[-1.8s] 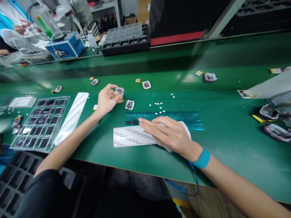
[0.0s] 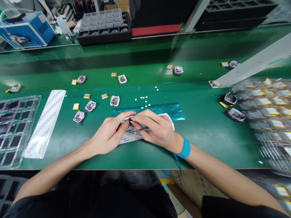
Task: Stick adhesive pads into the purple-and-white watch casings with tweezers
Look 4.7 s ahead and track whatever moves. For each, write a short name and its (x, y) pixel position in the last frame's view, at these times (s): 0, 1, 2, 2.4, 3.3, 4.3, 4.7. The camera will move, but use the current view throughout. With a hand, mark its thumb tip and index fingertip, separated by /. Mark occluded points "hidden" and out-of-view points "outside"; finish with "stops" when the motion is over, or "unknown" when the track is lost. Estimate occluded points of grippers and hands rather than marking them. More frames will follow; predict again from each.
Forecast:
purple-and-white watch casing with battery: (127, 121) (123, 126) (123, 127) (121, 126) (127, 132) (133, 132) (122, 118)
metal tweezers: (142, 129) (145, 127) (136, 134) (140, 119) hidden (165, 125) (168, 100)
left hand: (128, 122)/(137, 115) (132, 122)/(135, 126) (128, 124)/(127, 124) (129, 127)/(130, 125) (138, 131)/(139, 126) (136, 131)/(140, 131) (132, 121)/(134, 111)
right hand: (135, 121)/(131, 120) (147, 114)/(136, 110) (141, 122)/(130, 121) (127, 125)/(132, 129) unknown

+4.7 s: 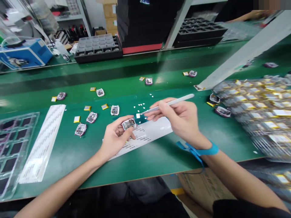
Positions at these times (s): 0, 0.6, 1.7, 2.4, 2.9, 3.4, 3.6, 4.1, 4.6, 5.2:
purple-and-white watch casing with battery: (129, 125) (130, 125) (122, 124) (110, 111) (115, 118) (114, 120) (117, 122) (118, 121) (115, 119) (84, 93)
purple-and-white watch casing with battery: (100, 93) (100, 93) (100, 93) (100, 93) (100, 93) (100, 93) (100, 93) (100, 93) (100, 93) (84, 98)
metal tweezers: (167, 104) (151, 115) (142, 120) (146, 125) (148, 141) (144, 143) (143, 145) (142, 145) (144, 142) (144, 139)
left hand: (136, 127)/(136, 118) (138, 131)/(137, 119) (119, 126)/(122, 126) (110, 114)/(114, 115) (117, 119)/(116, 120) (118, 119)/(113, 123) (122, 122)/(114, 126) (123, 122)/(119, 121) (123, 121)/(117, 117) (91, 91)/(87, 88)
right hand: (157, 103)/(151, 111) (141, 116)/(137, 129) (132, 122)/(130, 125) (143, 122)/(133, 119) (140, 135)/(132, 131) (135, 138)/(129, 135) (133, 139)/(128, 137) (134, 140)/(127, 138) (138, 139)/(128, 135) (145, 136)/(129, 137)

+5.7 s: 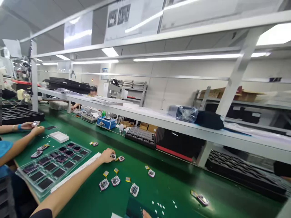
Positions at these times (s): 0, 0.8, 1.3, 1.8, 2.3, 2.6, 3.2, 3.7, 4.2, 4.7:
purple-and-white watch casing with battery: (113, 156) (104, 160) (106, 165) stops
purple-and-white watch casing with battery: (151, 173) (151, 173) (151, 173) (141, 172) (140, 170) (142, 172) (150, 212) (143, 212) stops
left hand: (116, 155)/(116, 151) (108, 163)/(106, 159) (132, 166)/(130, 164) (141, 172)/(142, 167) (141, 172)/(141, 167) (144, 170)/(142, 168) outside/(149, 214) outside (144, 215)/(149, 217) (144, 214)/outside

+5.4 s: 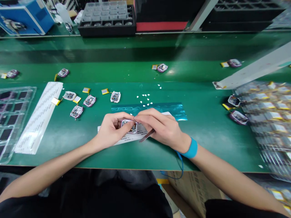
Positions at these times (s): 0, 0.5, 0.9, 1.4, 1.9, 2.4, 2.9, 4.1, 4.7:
purple-and-white watch casing with battery: (129, 127) (129, 126) (128, 125) (128, 126) (125, 128) (135, 129) stops
metal tweezers: (148, 134) (156, 117) (147, 135) (139, 140) (147, 126) (168, 105) (156, 118) (171, 95) (156, 108)
left hand: (139, 125)/(138, 125) (137, 126)/(134, 120) (136, 125)/(129, 120) (132, 125)/(130, 122) (131, 126)/(130, 126) (139, 129)/(140, 127) (136, 129)/(140, 126) (137, 127)/(142, 124) (139, 134)/(145, 125)
right hand: (143, 120)/(134, 119) (153, 106)/(141, 96) (145, 122)/(134, 118) (141, 128)/(132, 121) (134, 125)/(132, 123) (165, 91)/(153, 112) (149, 115)/(149, 121) (168, 93)/(158, 95) (144, 112)/(145, 119)

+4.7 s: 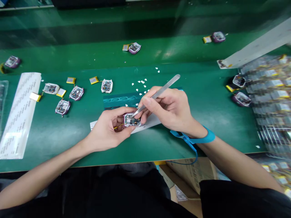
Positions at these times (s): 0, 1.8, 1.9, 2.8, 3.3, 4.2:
purple-and-white watch casing with battery: (132, 120) hidden hidden (69, 76) (91, 93) (97, 98)
metal tweezers: (156, 95) (144, 102) (140, 105) (145, 107) (141, 127) (138, 128)
right hand: (141, 102)/(143, 110) (133, 105)/(128, 106) (131, 108)/(124, 105) (142, 103)/(127, 98) (137, 119)/(122, 119) (132, 120)/(118, 119)

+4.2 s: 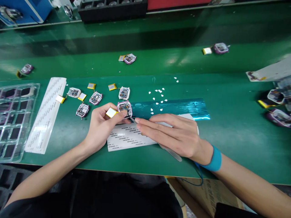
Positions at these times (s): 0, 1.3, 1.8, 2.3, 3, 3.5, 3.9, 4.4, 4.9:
purple-and-white watch casing with battery: (125, 110) hidden (93, 65) stops
purple-and-white watch casing with battery: (130, 59) (130, 59) (133, 79) (149, 121) (146, 120) (143, 123) (151, 128) (145, 127) (146, 128)
metal tweezers: (157, 140) (157, 140) (173, 143) (162, 127) (167, 128) (155, 138) (179, 133) (182, 117) (173, 134)
left hand: (132, 111)/(120, 116) (119, 57)/(119, 56) (135, 71)/(128, 69) (155, 121)/(154, 116) (148, 117)/(149, 113) (147, 122)/(149, 118) (158, 128)/(157, 121) (150, 124)/(153, 123) (156, 126)/(156, 123)
right hand: (151, 131)/(136, 128) (152, 134)/(143, 129) (175, 133)/(158, 128) (157, 121)/(155, 120) (154, 121)/(151, 117) (165, 124)/(150, 121) (162, 119)/(155, 118) (156, 120)/(155, 121) (160, 120)/(154, 119)

